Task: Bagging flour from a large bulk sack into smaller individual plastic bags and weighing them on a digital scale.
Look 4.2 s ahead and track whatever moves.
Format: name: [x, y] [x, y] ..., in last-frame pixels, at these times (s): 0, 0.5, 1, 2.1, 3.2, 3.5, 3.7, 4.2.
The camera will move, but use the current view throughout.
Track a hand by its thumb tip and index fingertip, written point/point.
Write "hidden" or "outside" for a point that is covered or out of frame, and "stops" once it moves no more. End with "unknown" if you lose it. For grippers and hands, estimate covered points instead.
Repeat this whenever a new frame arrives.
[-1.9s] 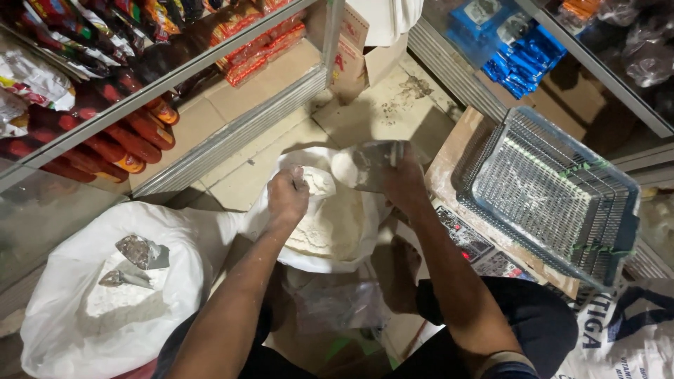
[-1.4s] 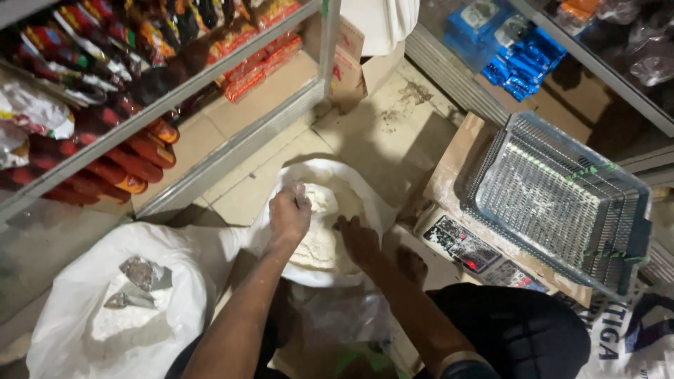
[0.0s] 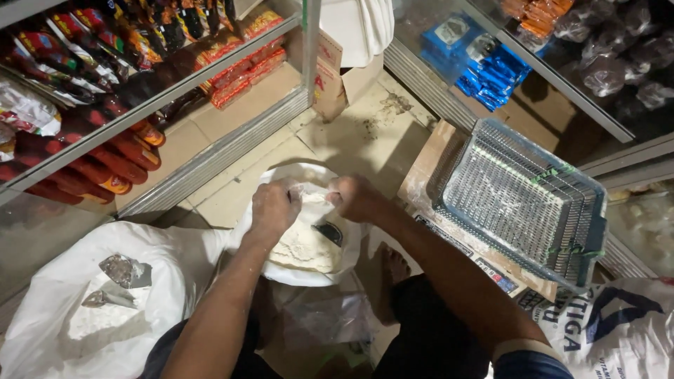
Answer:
small clear plastic bag of flour: [313, 204] [314, 196] [317, 200] [333, 189] [321, 199] [355, 200] [414, 190] [499, 195]
left hand: [294, 193]/[289, 196] [294, 181]/[303, 181] [300, 185]/[293, 183] [320, 221]/[306, 189] [258, 163]/[274, 166] [351, 180]/[345, 170] [414, 166]/[408, 160] [516, 161]/[502, 161]
right hand: [328, 195]/[338, 197] [332, 192]/[335, 190] [341, 191]/[329, 193] [352, 166]/[354, 174] [340, 186]/[340, 194] [391, 193]/[389, 198] [475, 187]/[468, 189] [559, 197]/[551, 199]

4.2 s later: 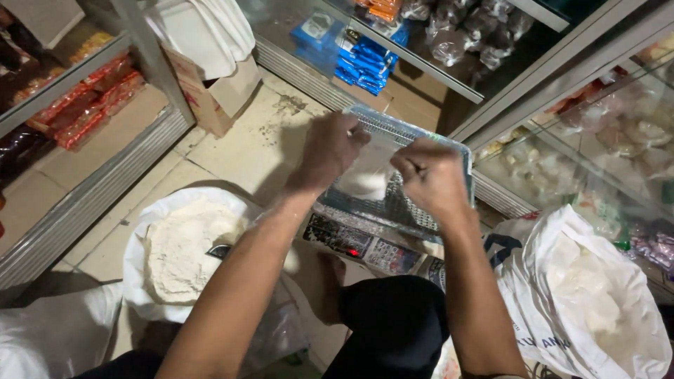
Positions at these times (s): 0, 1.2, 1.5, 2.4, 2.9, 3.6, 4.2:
metal flour scoop: [220, 249] [220, 249] hidden hidden [231, 198] [377, 176] [369, 175]
small clear plastic bag of flour: [368, 171] [362, 185] [348, 185] [358, 181] [358, 181] [351, 191] [349, 189]
left hand: [368, 136]/[359, 138] [340, 167]/[333, 121] [294, 194]/[284, 187] [186, 232]/[177, 224] [159, 220]/[151, 208] [330, 206]/[333, 187] [335, 203]/[331, 174]
right hand: [398, 161]/[393, 165] [387, 165]/[382, 160] [371, 169]/[366, 162] [223, 245]/[226, 241] [254, 191]/[257, 174] [395, 178]/[399, 155] [378, 181]/[381, 160]

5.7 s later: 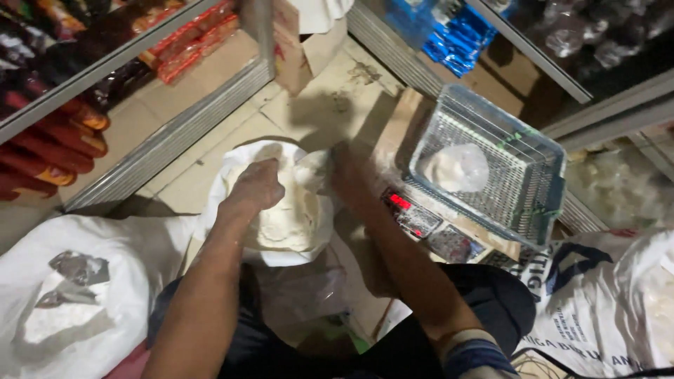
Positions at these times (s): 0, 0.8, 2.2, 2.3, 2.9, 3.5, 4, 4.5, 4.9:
metal flour scoop: [315, 172] [491, 150] [487, 175] [490, 174] [491, 177] [490, 166] [284, 176] [395, 153] [518, 179]
left hand: [278, 181]/[278, 167] [343, 197]/[348, 194] [422, 176]/[426, 167] [417, 174]/[421, 166] [422, 178]/[425, 169] [380, 180]/[384, 178] [247, 178]/[244, 162] [278, 186]/[280, 179] [433, 213]/[433, 152]
right hand: [343, 164]/[344, 152] [519, 153]/[525, 130] [500, 181]/[498, 171] [506, 181]/[507, 171] [515, 177]/[518, 170] [496, 169]/[511, 158] [308, 185]/[300, 171] [410, 150]/[407, 139] [537, 188]/[547, 165]

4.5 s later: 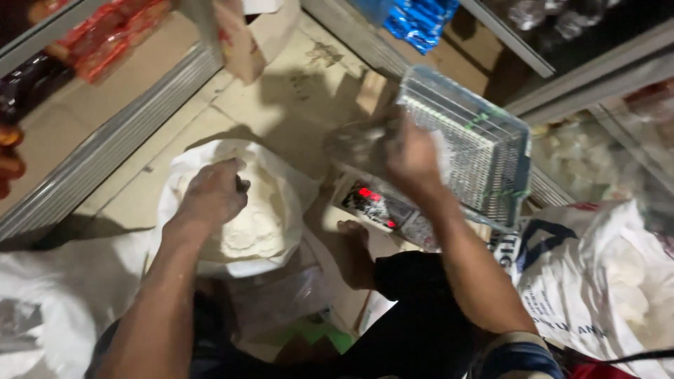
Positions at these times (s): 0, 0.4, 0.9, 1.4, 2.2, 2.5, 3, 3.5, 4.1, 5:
metal flour scoop: [363, 145] [489, 162] [443, 166] [437, 160] [468, 159] [466, 159] [439, 155] [467, 160] [467, 159] [280, 168]
small clear plastic bag of flour: [440, 156] [440, 156] [426, 174] [427, 173] [426, 167] [425, 167] [420, 170] [425, 165] [424, 164] [412, 150]
left hand: [241, 189]/[243, 181] [407, 203]/[403, 140] [406, 188]/[404, 137] [399, 173]/[403, 169] [395, 168]/[400, 156] [394, 168]/[399, 155] [399, 179]/[401, 157] [393, 173]/[395, 153] [395, 174]/[401, 159] [225, 162]/[222, 156]
right hand: [379, 141]/[375, 129] [509, 171]/[518, 145] [447, 166]/[458, 149] [443, 159]/[447, 146] [486, 167]/[482, 148] [489, 165]/[486, 148] [449, 162]/[446, 148] [485, 162]/[483, 156] [485, 160]/[486, 152] [304, 170]/[294, 149]

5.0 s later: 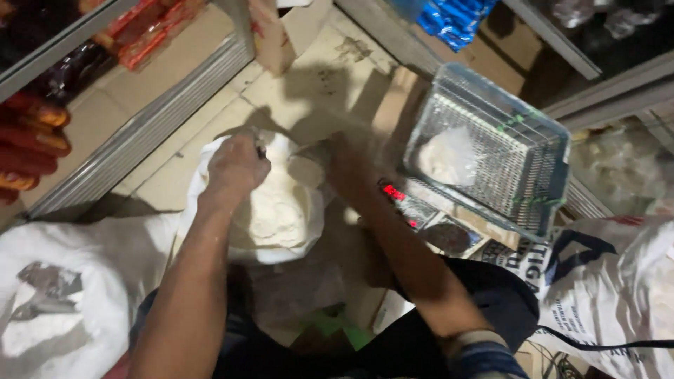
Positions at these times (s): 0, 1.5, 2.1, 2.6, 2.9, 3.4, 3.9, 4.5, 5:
metal flour scoop: [312, 165] [593, 162] [539, 163] [460, 158] [458, 155] [498, 156] [507, 158] [506, 156] [495, 157]
small clear plastic bag of flour: [447, 157] [457, 184] [447, 178] [442, 180] [440, 176] [446, 167] stops
left hand: [260, 155]/[257, 149] [466, 160]/[465, 156] [442, 172]/[422, 171] [436, 169]/[426, 154] [427, 172]/[419, 152] [422, 162]/[423, 151] stops
right hand: [335, 168]/[327, 147] [638, 169]/[634, 160] [556, 165]/[571, 144] [474, 153]/[478, 144] [468, 159]/[472, 147] [525, 158]/[526, 145] [532, 160]/[529, 153] [529, 156]/[529, 148] [521, 161]/[516, 142]

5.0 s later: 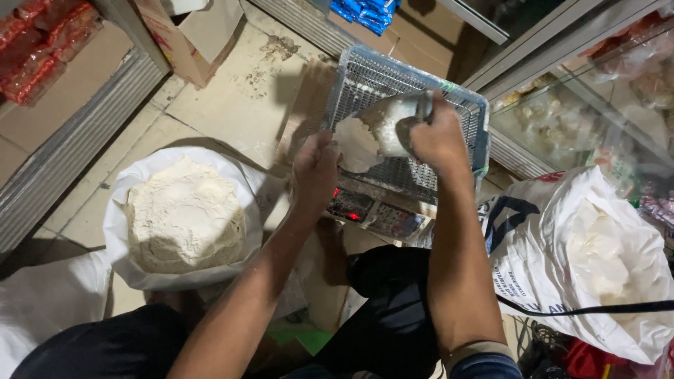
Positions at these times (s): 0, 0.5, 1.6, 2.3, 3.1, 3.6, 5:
metal flour scoop: [395, 124] [377, 125] [412, 119] [213, 167] [216, 192] [217, 207] [217, 207]
small clear plastic bag of flour: [357, 145] [355, 146] [358, 142] [361, 139] [361, 139] [361, 139] [371, 137]
left hand: [332, 146]/[331, 136] [332, 151]/[331, 138] [328, 146]/[332, 143] [169, 190]/[162, 169] [167, 177]/[162, 170] [327, 127]/[325, 129] [344, 117]/[351, 113]
right hand: [416, 124]/[411, 106] [382, 130]/[386, 113] [437, 117]/[451, 102] [237, 179]/[236, 165] [205, 203]/[207, 190] [400, 127]/[391, 117] [407, 116]/[401, 104]

